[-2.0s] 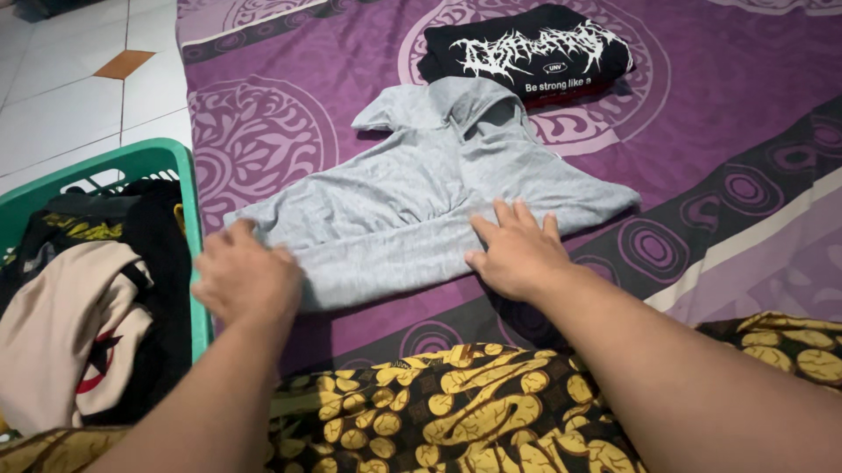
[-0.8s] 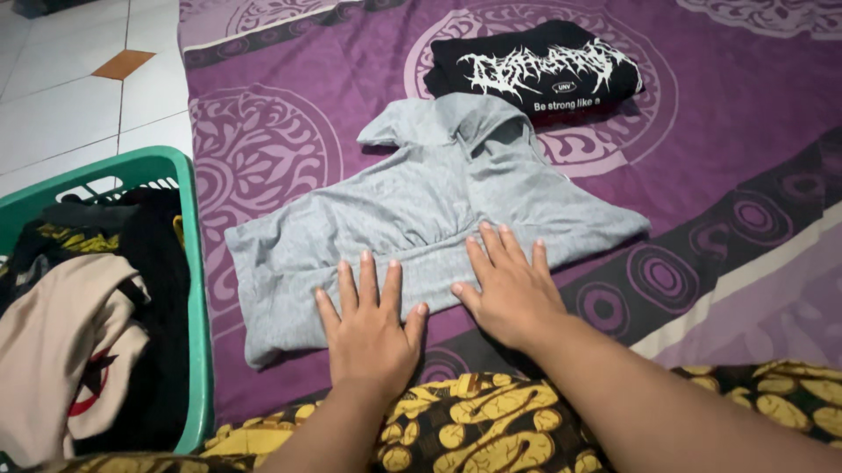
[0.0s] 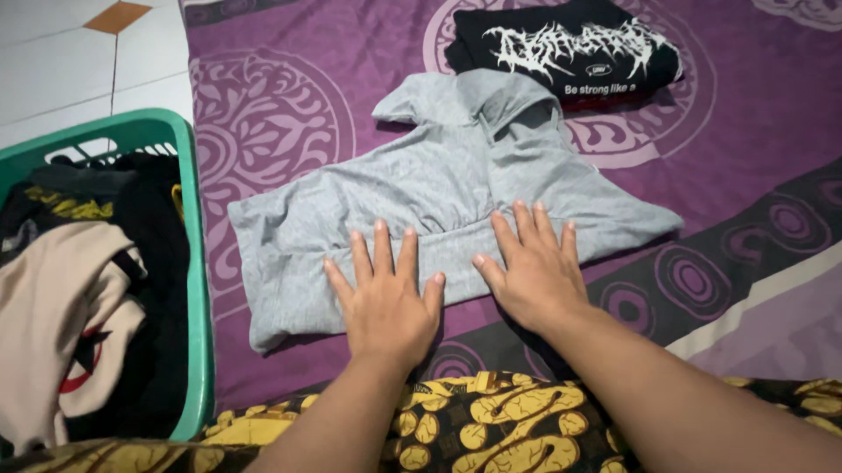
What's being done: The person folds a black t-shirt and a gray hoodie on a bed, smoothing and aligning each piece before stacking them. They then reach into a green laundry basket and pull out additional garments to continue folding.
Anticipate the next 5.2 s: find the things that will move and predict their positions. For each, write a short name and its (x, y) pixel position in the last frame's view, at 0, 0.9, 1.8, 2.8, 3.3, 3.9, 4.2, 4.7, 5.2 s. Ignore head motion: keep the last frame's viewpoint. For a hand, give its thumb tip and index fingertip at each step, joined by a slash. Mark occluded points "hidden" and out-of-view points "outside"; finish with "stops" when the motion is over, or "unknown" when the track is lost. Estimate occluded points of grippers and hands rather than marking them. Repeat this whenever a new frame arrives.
gray hoodie: (445, 214) (448, 212) (446, 219) (481, 235) (465, 238) (459, 241) (456, 239) (446, 237) (455, 242)
left hand: (439, 275)/(408, 226) (397, 158)/(374, 128) (396, 152)/(386, 143) (555, 96)/(558, 82) (410, 203)/(419, 182) (323, 210)/(325, 188) (293, 200)/(293, 193) (255, 232)/(252, 222) (254, 259)/(245, 252)
right hand: (477, 258)/(500, 211) (462, 141)/(475, 105) (433, 117)/(436, 111) (587, 138)/(531, 148) (527, 190)/(525, 190) (539, 205)/(582, 167) (544, 212)/(544, 178) (578, 174)/(583, 136) (590, 209)/(594, 184)

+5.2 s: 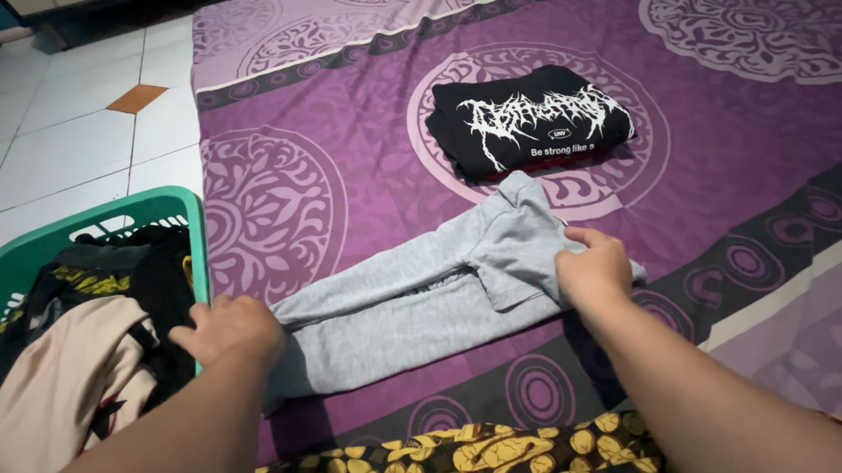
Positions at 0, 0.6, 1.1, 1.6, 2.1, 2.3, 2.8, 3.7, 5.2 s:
gray hoodie: (441, 292) (439, 288) (441, 286) (446, 289) (473, 282) (481, 278) (496, 284) (483, 283) (423, 296)
left hand: (252, 317)/(244, 310) (313, 314)/(286, 285) (410, 288)/(387, 251) (421, 286)/(398, 255) (495, 202)/(488, 179) (519, 176)/(511, 172) (536, 178)/(515, 180) (544, 212)/(529, 182) (542, 301)/(522, 236)
right hand: (566, 256)/(569, 231) (504, 289)/(517, 252) (503, 294)/(517, 255) (502, 289)/(518, 255) (521, 268)/(531, 245) (526, 267)/(536, 243) unknown

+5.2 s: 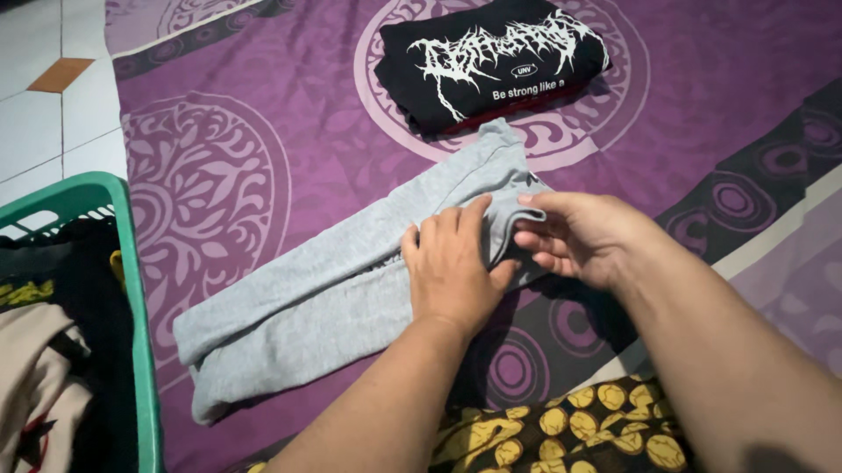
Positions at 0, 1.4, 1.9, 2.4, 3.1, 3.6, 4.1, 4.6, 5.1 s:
gray hoodie: (382, 273) (418, 267) (420, 269) (432, 263) (411, 264) (404, 251) (409, 258) (396, 269) (385, 271)
left hand: (512, 268)/(484, 197) (406, 202)/(392, 190) (444, 186)/(412, 193) (447, 149)/(432, 126) (458, 216)/(424, 184) (372, 250)/(335, 221) (268, 278)/(234, 268) (215, 308)/(184, 311) (201, 301)/(185, 315)
right hand: (524, 199)/(524, 212) (500, 199)/(496, 184) (497, 211)/(499, 189) (492, 204)/(489, 172) (486, 231)/(497, 190) (457, 239)/(459, 188) (335, 367)/(317, 310) (307, 453)/(287, 426) (288, 397)/(273, 372)

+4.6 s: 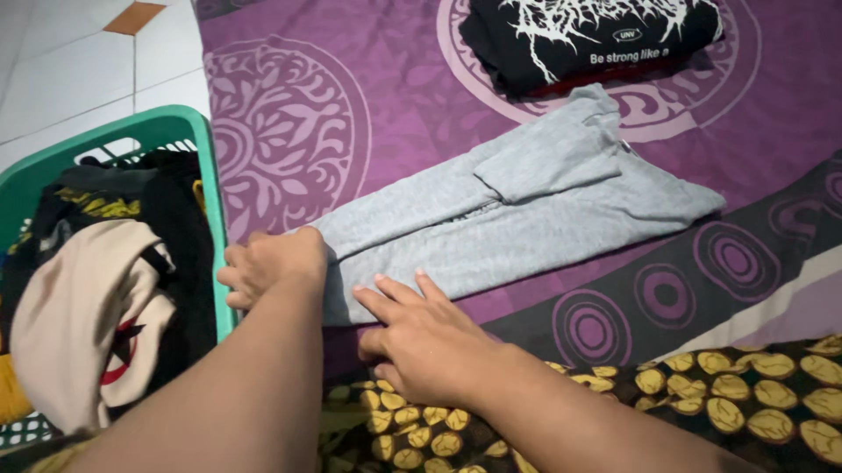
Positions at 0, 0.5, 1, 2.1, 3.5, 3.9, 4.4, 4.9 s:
gray hoodie: (474, 217) (464, 217) (500, 205) (565, 167) (583, 162) (580, 169) (578, 167) (569, 169)
left hand: (296, 241)/(264, 243) (285, 231)/(265, 247) (313, 161)/(320, 173) (509, 64)/(512, 75) (596, 246)/(576, 172) (538, 247)/(547, 200) (543, 234)/(520, 188) (542, 236)/(526, 186)
right hand: (386, 378)/(365, 353) (371, 324)/(356, 300) (406, 272)/(382, 234) (557, 164)/(573, 133) (621, 203)/(648, 181) (626, 204)/(656, 174) (630, 207)/(659, 165) (554, 227)/(581, 187)

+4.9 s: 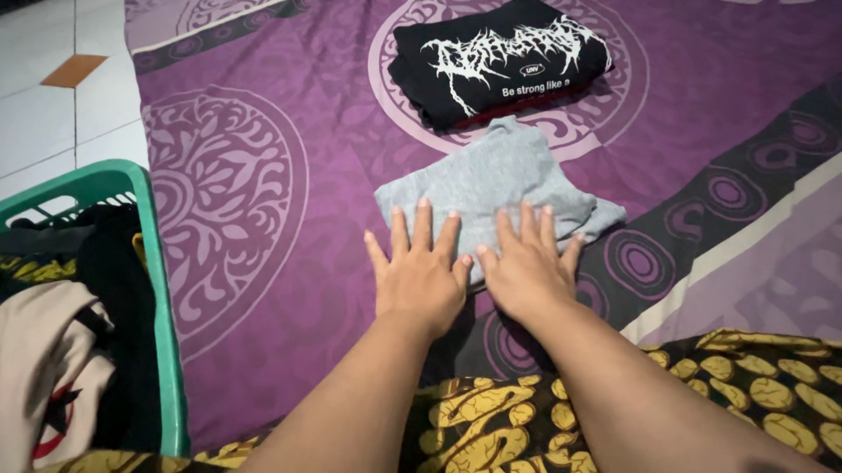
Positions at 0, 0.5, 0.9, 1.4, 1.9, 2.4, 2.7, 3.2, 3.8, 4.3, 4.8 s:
gray hoodie: (489, 194) (494, 203) (494, 198) (509, 199) (503, 203) (524, 186) (520, 172) (496, 155) (478, 172) (502, 144) (508, 83)
left hand: (468, 257)/(453, 212) (429, 241)/(387, 220) (434, 218)/(424, 191) (400, 191)/(393, 187) (428, 210)/(406, 236) (510, 191)/(486, 192) (457, 179)/(470, 186) (390, 158)/(454, 146) (334, 146)/(398, 104) (346, 127)/(410, 89) (425, 20)/(459, 17)
right hand: (482, 247)/(505, 209) (507, 235)/(547, 197) (457, 246)/(474, 200) (441, 252)/(460, 203) (441, 248)/(466, 202) (476, 221)/(482, 201) (519, 174)/(510, 171) (550, 130)/(507, 118) (545, 158)/(513, 149) (569, 110)/(535, 101) (591, 68)/(557, 64)

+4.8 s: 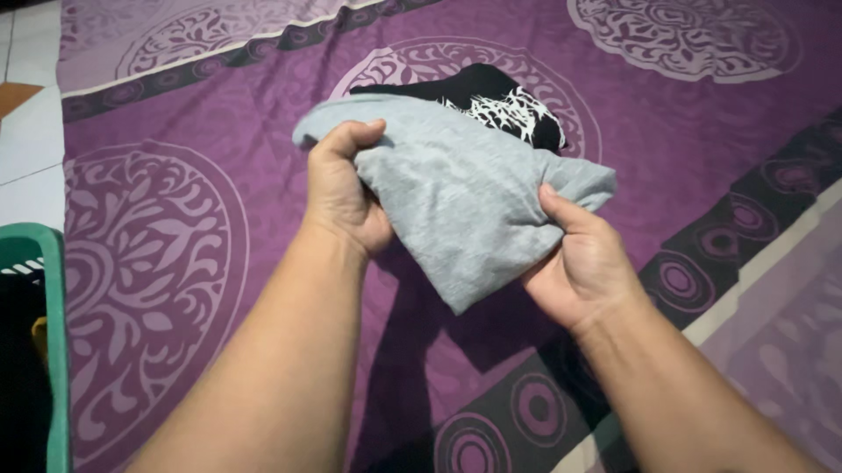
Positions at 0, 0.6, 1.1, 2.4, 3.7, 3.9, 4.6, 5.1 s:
gray hoodie: (458, 191) (442, 122) (452, 86) (469, 128) (469, 128) (469, 128) (469, 128) hidden
left hand: (368, 117)/(407, 112) (338, 64)/(378, 55) unknown
right hand: (545, 182)/(510, 168) (487, 126)/(477, 107) (476, 92)/(465, 84) (458, 206)/(490, 160) (307, 310)/(340, 252) (242, 306)/(278, 244) outside outside

